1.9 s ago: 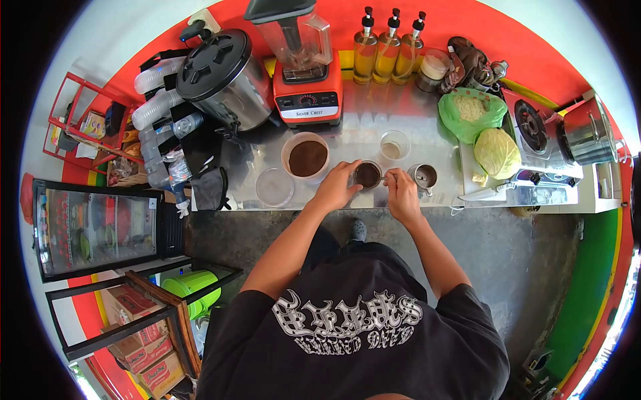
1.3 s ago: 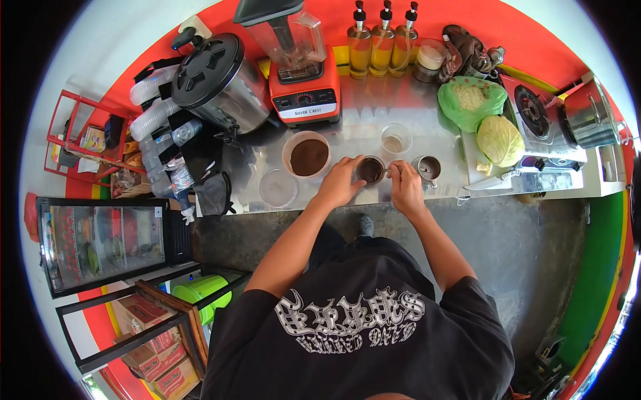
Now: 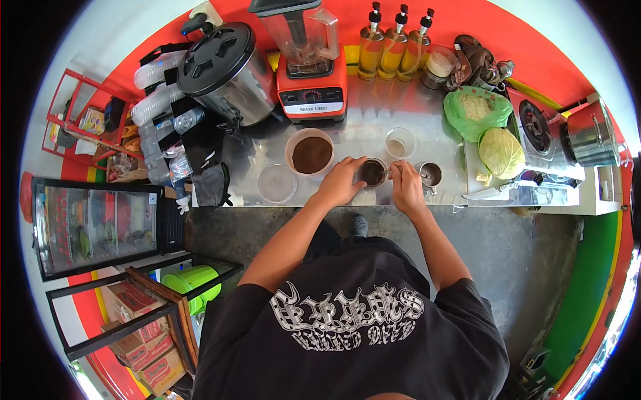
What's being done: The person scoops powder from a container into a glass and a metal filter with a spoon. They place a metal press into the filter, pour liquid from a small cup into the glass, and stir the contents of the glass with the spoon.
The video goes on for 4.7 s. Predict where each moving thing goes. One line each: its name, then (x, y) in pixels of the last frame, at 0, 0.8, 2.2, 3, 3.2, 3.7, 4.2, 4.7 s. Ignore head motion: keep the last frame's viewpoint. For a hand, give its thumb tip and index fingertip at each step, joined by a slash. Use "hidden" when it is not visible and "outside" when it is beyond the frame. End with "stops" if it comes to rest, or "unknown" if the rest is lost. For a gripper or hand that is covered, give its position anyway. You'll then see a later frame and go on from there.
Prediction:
left hand: (363, 182)/(364, 155) (363, 183)/(364, 154) (364, 186)/(366, 154) (371, 188)/(373, 148) stops
right hand: (393, 166)/(391, 165) (392, 168)/(391, 168) (380, 182)/(375, 176) (384, 179)/(379, 170) (383, 184)/(379, 177) (386, 183)/(381, 176) stops

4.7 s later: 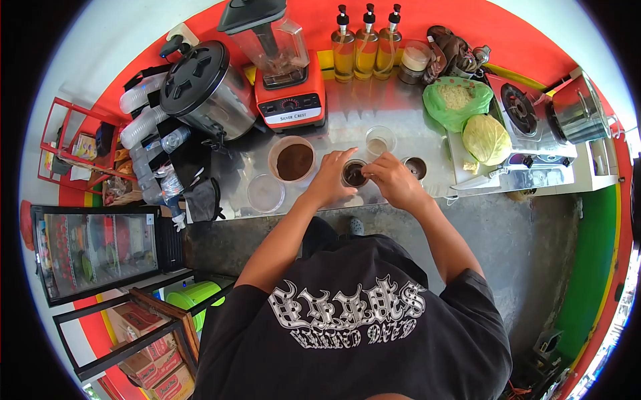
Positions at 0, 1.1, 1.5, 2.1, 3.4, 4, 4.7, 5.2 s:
glass of dark coffee: (355, 173) (353, 173) (353, 174) (352, 173) (355, 173) (358, 167) (346, 113) (326, 110)
metal spoon: hidden hidden hidden hidden (370, 175) (383, 162) (390, 74) (372, 53)
left hand: (353, 188)/(356, 146) (354, 188)/(354, 149) (355, 189)/(354, 149) (351, 190)/(355, 150) (361, 188)/(353, 152) (368, 184)/(358, 146) (344, 136)/(360, 80) (305, 133)/(339, 67)
right hand: (369, 177)/(364, 171) (365, 179)/(358, 172) (366, 178)/(359, 171) (364, 183)/(356, 176) (379, 180)/(375, 174) (398, 151)/(391, 154) (395, 30)/(392, 64) outside/(379, 34)

